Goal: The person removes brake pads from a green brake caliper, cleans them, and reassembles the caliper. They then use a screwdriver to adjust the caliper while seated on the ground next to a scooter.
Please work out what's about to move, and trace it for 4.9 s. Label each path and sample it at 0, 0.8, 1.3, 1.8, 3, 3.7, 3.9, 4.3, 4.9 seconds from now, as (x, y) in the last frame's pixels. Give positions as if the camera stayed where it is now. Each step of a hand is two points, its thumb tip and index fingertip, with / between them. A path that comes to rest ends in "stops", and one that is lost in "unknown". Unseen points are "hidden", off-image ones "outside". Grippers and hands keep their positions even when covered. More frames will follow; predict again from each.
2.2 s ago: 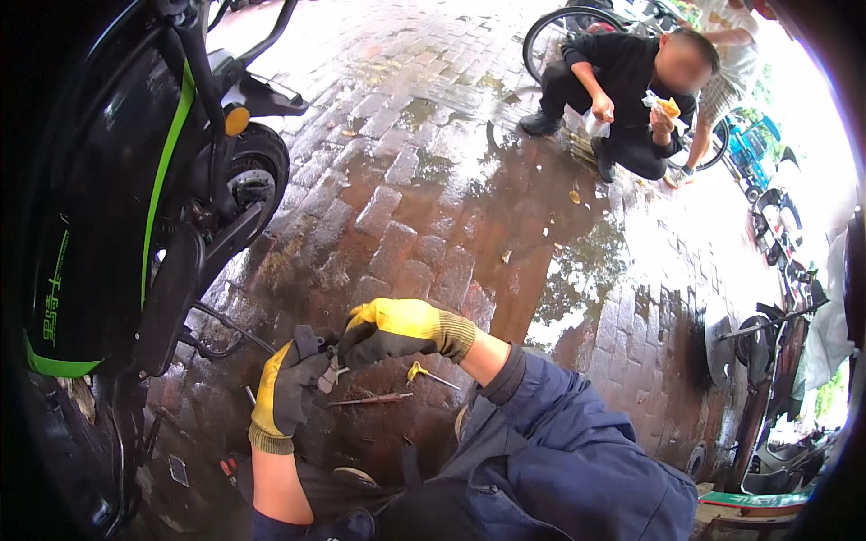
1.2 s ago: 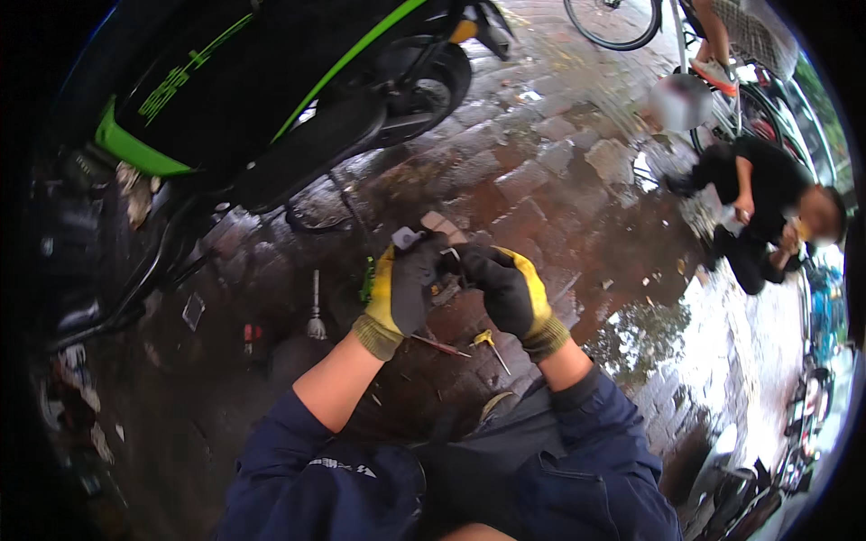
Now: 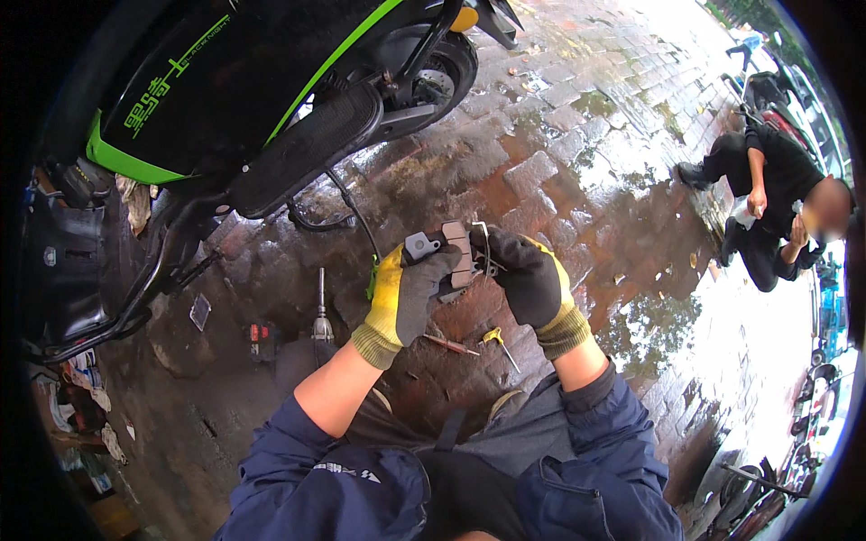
brake pad with copper-coloured lining: (459, 253) (462, 255) (469, 255) (465, 250) (467, 251) (468, 265) (468, 268) (460, 260) (466, 262)
brake pad with grey backing plate: (424, 249) (426, 252) (435, 250) (432, 250) (429, 250) (437, 258) (434, 267) (427, 260) (442, 264)
thin metal pad spring clip: (484, 246) (476, 256) (483, 254) (484, 245) (479, 247) (475, 253) (468, 254) (456, 248) (463, 252)
left hand: (451, 257)/(454, 241) (457, 258)/(456, 241) (462, 254)/(461, 238) (463, 253)/(458, 233) (451, 252)/(464, 241) (466, 268)/(480, 239) (472, 284)/(479, 240) (464, 272)/(476, 242) (472, 275)/(486, 242)
right hand: (496, 272)/(476, 233) (483, 276)/(468, 237) (473, 275)/(463, 240) (483, 256)/(471, 227) (491, 236)/(475, 223) (492, 247)/(491, 207) (489, 253)/(490, 214) (483, 247)/(525, 196) (482, 247)/(504, 209)

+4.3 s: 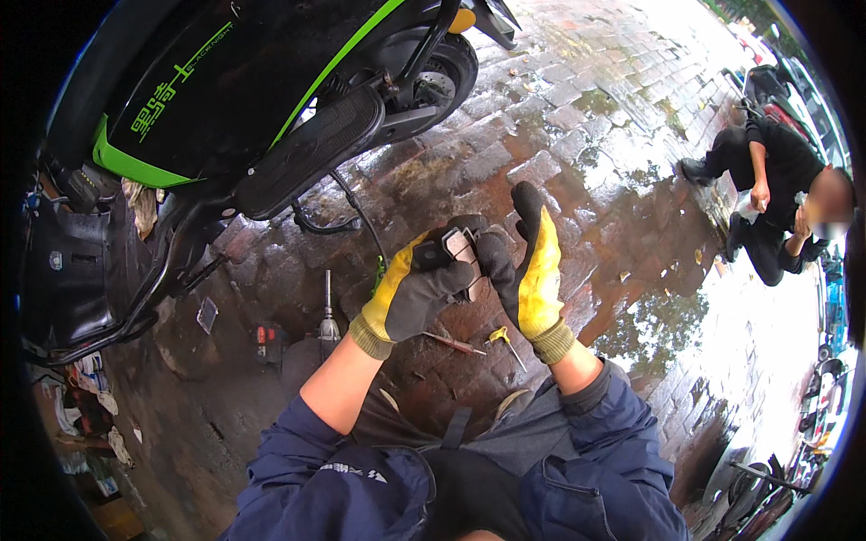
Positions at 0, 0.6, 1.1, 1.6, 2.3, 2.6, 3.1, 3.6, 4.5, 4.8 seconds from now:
brake pad with copper-coloured lining: (461, 257) (469, 259) (456, 247) (421, 220) (398, 206) (422, 226) (447, 231) (458, 234) (468, 244) (468, 244)
brake pad with grey backing plate: (429, 257) (444, 261) (436, 253) (406, 240) (434, 280) (510, 219) (475, 235) (476, 232) (482, 254) (482, 256)
thin metal pad spring clip: (457, 245) (465, 250) (455, 236) (424, 216) (401, 200) (425, 218) (451, 226) (463, 223) (476, 234) (476, 234)
left hand: (466, 268)/(477, 239) (473, 271)/(487, 239) (467, 265)/(476, 235) (421, 222)/(430, 196) (392, 206)/(402, 165) (425, 231)/(431, 187) (463, 252)/(458, 208) (468, 254)/(465, 221) (475, 258)/(480, 247) (474, 260)/(478, 241)
right hand: (484, 244)/(525, 192) (484, 244)/(505, 207) (477, 236)/(517, 198) (471, 251)/(465, 247) (460, 287)/(453, 294) (521, 236)/(494, 228) (503, 237)/(474, 217) (487, 256)/(486, 233) (494, 260)/(476, 256) (495, 256)/(479, 252)

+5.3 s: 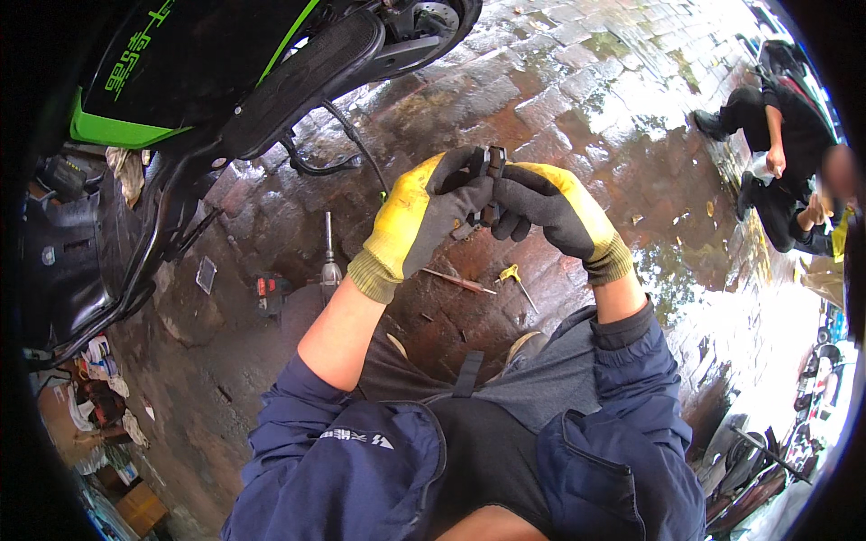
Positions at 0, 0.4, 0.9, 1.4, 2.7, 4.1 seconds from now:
brake pad with copper-coloured lining: (480, 165) (475, 164) (481, 161) (478, 159) hidden (460, 183)
brake pad with grey backing plate: (494, 183) (489, 181) (497, 179) (497, 179) (496, 185) (513, 176)
thin metal pad spring clip: (487, 156) (483, 154) (488, 155) (485, 154) (493, 163) (495, 177)
left hand: (487, 185)/(490, 166) (477, 177)/(478, 158) (485, 178)/(485, 162) (481, 177)/(478, 155) (482, 178)/(480, 156) (462, 164)/(483, 164)
right hand: (504, 185)/(484, 186) (496, 191)/(486, 176) (502, 194)/(490, 183) (503, 193)/(491, 179) (502, 198)/(489, 188) (524, 177)/(512, 187)

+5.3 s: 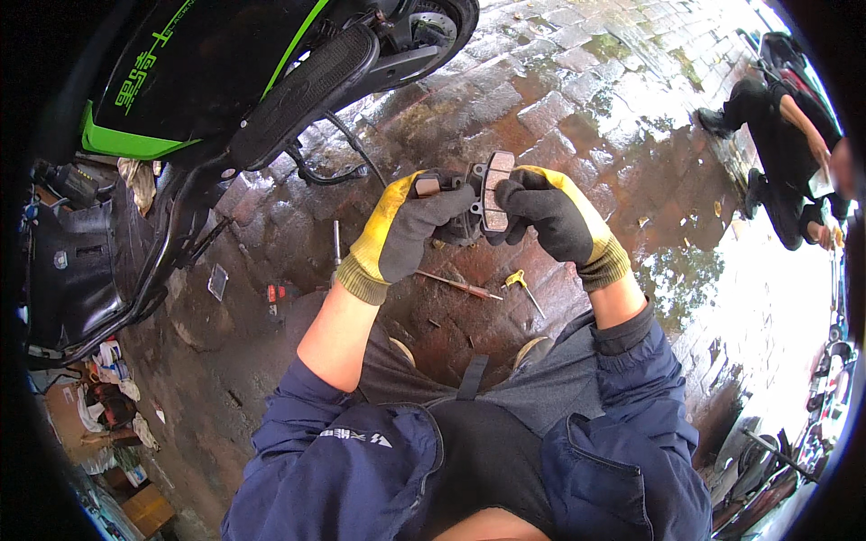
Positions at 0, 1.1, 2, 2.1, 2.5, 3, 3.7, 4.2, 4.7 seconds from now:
brake pad with copper-coloured lining: (429, 191) (425, 203) (431, 195) (430, 198) (433, 192) (415, 187) (428, 172) (443, 174) (449, 171)
brake pad with grey backing plate: (497, 191) (489, 192) (489, 205) (488, 207) (491, 198) (490, 185) (486, 178) (471, 174) (463, 178)
thin metal pad spring clip: (478, 191) (469, 196) (472, 207) (470, 210) (474, 198) (476, 183) (473, 169) (459, 166) (453, 170)
left hand: (455, 194)/(472, 191) (441, 185)/(458, 178) (467, 196)/(472, 182) (461, 200)/(467, 185) (467, 187)/(472, 183) (428, 189)/(436, 162) (438, 181)/(443, 184) (453, 179)/(459, 182) (464, 185)/(465, 170)
right hand: (508, 192)/(496, 201) (501, 199)/(492, 203) (499, 205)/(496, 189) (497, 204)/(491, 193) (493, 189)/(478, 198) (497, 178)/(483, 189) (487, 182)/(483, 174) (474, 197)/(481, 179) (478, 212)/(472, 176)

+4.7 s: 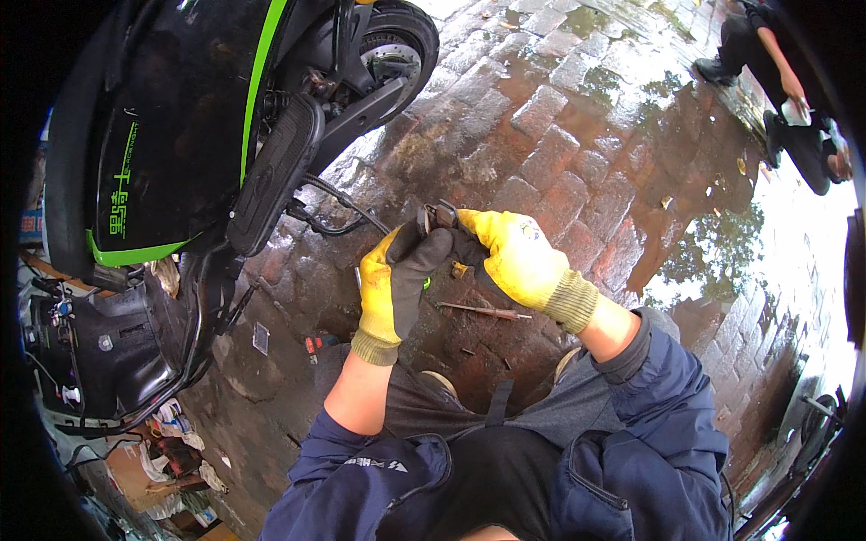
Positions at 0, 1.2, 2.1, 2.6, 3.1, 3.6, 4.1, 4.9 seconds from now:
brake pad with copper-coloured lining: (424, 222) (450, 226) hidden hidden hidden (477, 223) (430, 276) hidden
brake pad with grey backing plate: (445, 220) (466, 222) (445, 221) (497, 182) (527, 210) (489, 231) (443, 285) (391, 321)
green brake caliper: (426, 283) (426, 283) (426, 283) (426, 283) (418, 259) (428, 432) outside (299, 491)
left hand: (440, 234)/(442, 214) (439, 238)/(441, 219) (425, 220)/(430, 210) (441, 271)/(379, 257) (421, 255)/(391, 257) (438, 313)/(429, 290) (393, 342)/(402, 314) (330, 366)/(367, 333)
right hand: (468, 253)/(454, 216) (455, 250)/(451, 224) (445, 245)/(441, 225) (491, 201)/(481, 192) (521, 223)/(507, 219) (484, 242)/(464, 243) (436, 287)/(419, 288) (389, 334)/(380, 324)

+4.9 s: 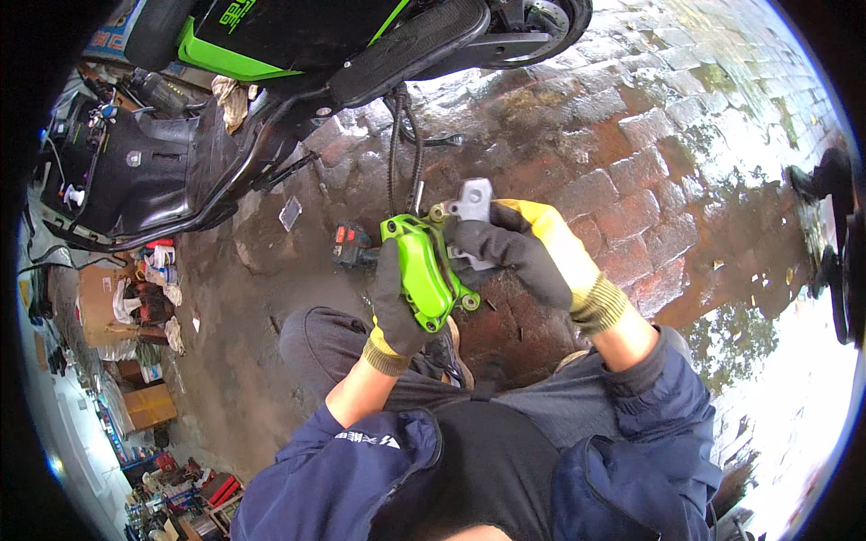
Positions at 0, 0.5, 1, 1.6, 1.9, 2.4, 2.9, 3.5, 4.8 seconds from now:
brake pad with grey backing plate: (472, 219) (458, 255) (463, 255) (481, 242) (487, 238) (509, 251) (526, 244) (496, 248) (475, 242)
green brake caliper: (425, 270) (422, 272) (435, 270) (458, 258) (468, 256) (483, 249) (498, 241) (465, 250) (456, 254)
left hand: (376, 244)/(427, 229) (384, 254)/(422, 242) (399, 251)/(435, 240) (427, 240)/(463, 230) (438, 236)/(467, 224) (469, 254)/(479, 230) (505, 259)/(497, 221) (434, 220)/(470, 208) (430, 231)/(452, 217)
right hand: (469, 228)/(456, 220) (458, 272)/(474, 254) (473, 278)/(471, 255) (490, 268)/(492, 238) (503, 265)/(499, 237) (499, 300)/(510, 239) (497, 292)/(527, 226) (516, 291)/(503, 241) (523, 300)/(504, 256)

